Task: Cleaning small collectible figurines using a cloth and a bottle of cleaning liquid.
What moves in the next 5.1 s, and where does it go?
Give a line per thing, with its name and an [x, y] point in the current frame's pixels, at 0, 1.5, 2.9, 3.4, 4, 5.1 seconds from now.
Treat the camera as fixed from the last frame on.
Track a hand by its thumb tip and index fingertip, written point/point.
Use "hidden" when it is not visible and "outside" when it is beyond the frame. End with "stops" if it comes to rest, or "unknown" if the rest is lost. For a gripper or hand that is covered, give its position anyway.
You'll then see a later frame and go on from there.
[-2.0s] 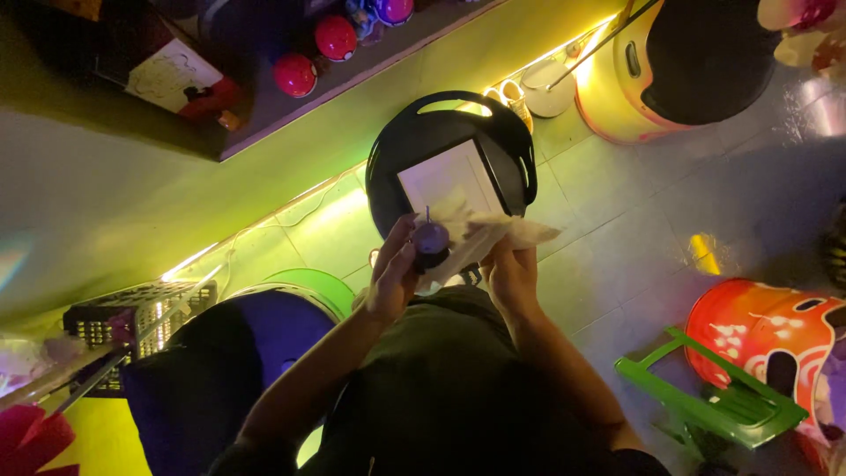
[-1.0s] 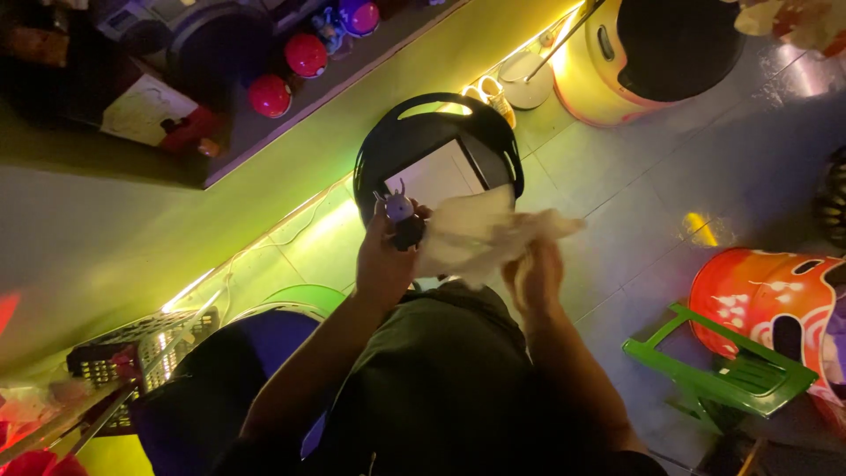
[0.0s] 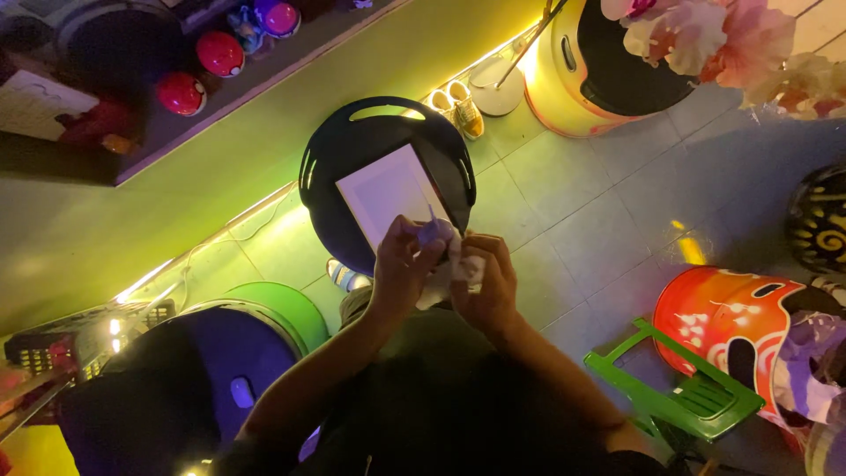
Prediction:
small horned figurine with dark base: [435, 238] [277, 226] [386, 245] [432, 244] [480, 250] [425, 229]
white cleaning cloth: [463, 270] [374, 215] [418, 245] [456, 256] [479, 294] [433, 250]
left hand: [438, 241]/[422, 236] [244, 235]/[277, 204] [383, 271]/[372, 224] [437, 261]/[434, 227] [458, 241]/[479, 220] [425, 254]/[411, 213]
right hand: [456, 263]/[459, 249] [401, 208]/[399, 191] [427, 229]/[407, 223] [466, 241]/[446, 237] [491, 255]/[481, 243] [450, 220]/[424, 204]

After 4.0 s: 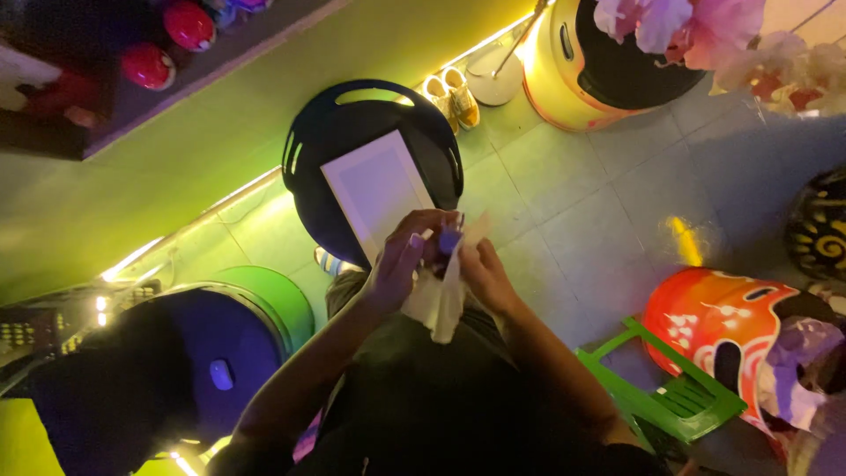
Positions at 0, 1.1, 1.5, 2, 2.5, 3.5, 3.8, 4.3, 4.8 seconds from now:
small horned figurine with dark base: [447, 245] [388, 221] [294, 210] [269, 203] [262, 190] [402, 240] [424, 238] [433, 247] [388, 233]
white cleaning cloth: [447, 288] [396, 243] [331, 206] [293, 206] [270, 210] [413, 235] [448, 222] [449, 252] [411, 251]
left hand: [420, 236]/[444, 215] [387, 248]/[372, 204] [285, 212]/[290, 189] [266, 219]/[232, 177] [267, 204]/[253, 169] [410, 258]/[404, 217] [438, 252]/[432, 215] [433, 268]/[436, 227] [379, 229]/[400, 210]
right hand: [460, 249]/[451, 236] [414, 213]/[389, 195] [340, 178]/[314, 174] [297, 156]/[280, 146] [272, 193]/[269, 157] [442, 215]/[400, 199] [441, 241]/[446, 212] [457, 253]/[458, 244] [422, 252]/[425, 241]

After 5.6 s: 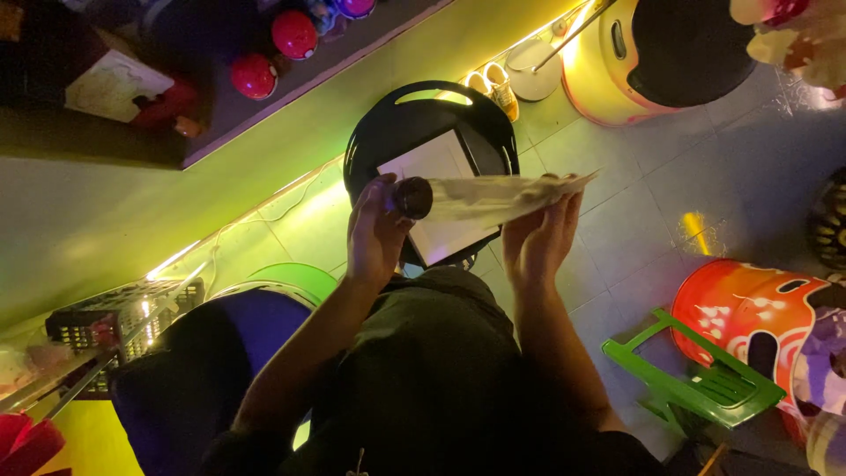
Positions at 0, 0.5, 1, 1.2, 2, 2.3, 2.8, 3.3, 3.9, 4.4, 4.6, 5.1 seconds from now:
small horned figurine with dark base: [408, 198] [415, 201] [444, 219] [461, 224] [549, 268] [546, 247] [532, 243] [435, 213] [424, 223] [461, 259] [476, 222] [521, 234]
white cleaning cloth: [496, 197] [435, 169] [465, 236] [480, 248] [546, 290] [542, 276] [561, 240] [524, 203] [467, 213] [493, 225] [532, 234] [545, 234]
left hand: [370, 193]/[389, 178] [386, 197]/[390, 181] [461, 242]/[453, 199] [475, 248]/[472, 211] [554, 281]/[563, 249] [558, 272]/[561, 235] [548, 262]/[539, 213] [433, 220]/[442, 200] [426, 247]/[429, 216] [445, 256]/[468, 263] [475, 235]/[480, 210] [547, 247]/[530, 215]
right hand: [562, 190]/[559, 176] [484, 214]/[475, 205] [474, 240]/[467, 217] [488, 250]/[480, 239] [544, 293]/[532, 276] [544, 265]/[533, 259] [552, 236]/[542, 225] [561, 206]/[523, 182] [464, 206]/[464, 192] [503, 225]/[484, 220] [552, 236]/[531, 218] [550, 289]/[543, 283]

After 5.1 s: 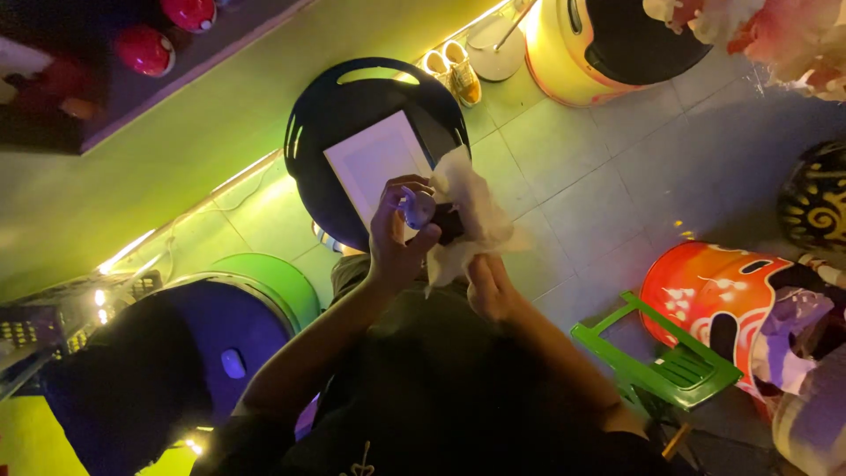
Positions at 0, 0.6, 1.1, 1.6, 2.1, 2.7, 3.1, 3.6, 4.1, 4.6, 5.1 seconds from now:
small horned figurine with dark base: [431, 214] [420, 232] [345, 216] [299, 197] [273, 188] [394, 244] [424, 240] [415, 224] [369, 236] [199, 161] [99, 68]
white cleaning cloth: [469, 214] [461, 216] [385, 192] [339, 205] [346, 194] [438, 213] [459, 224] [460, 219] [403, 195] [335, 158] [287, 219]
left hand: [439, 227]/[422, 193] [430, 256]/[411, 219] [339, 229]/[323, 199] [282, 215]/[269, 177] [275, 204]/[261, 167] [382, 249]/[389, 225] [407, 236]/[423, 213] [404, 236]/[405, 211] [352, 233]/[364, 215] [219, 186]/[206, 154] [119, 81]/[87, 54]
right hand: [474, 272]/[469, 266] [442, 234]/[437, 219] [379, 202]/[368, 190] [321, 211]/[316, 207] [352, 222]/[346, 214] [446, 231]/[447, 225] [456, 237]/[452, 224] [462, 226]/[457, 226] [416, 188]/[406, 204] [357, 134]/[348, 152] [293, 199]/[292, 212]

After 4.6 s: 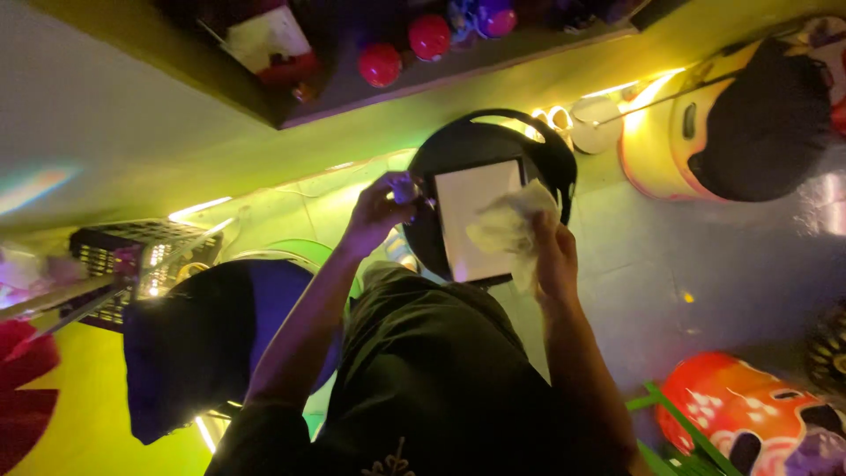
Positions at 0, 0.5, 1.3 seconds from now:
small horned figurine with dark base: [406, 193] [345, 92] hidden
white cleaning cloth: [512, 226] [447, 262] [436, 269]
left hand: [412, 218]/[414, 190] [352, 105]/[344, 80] [349, 107]/[338, 64]
right hand: [543, 216]/[523, 224] [463, 248]/[450, 256] [449, 257]/[436, 260]

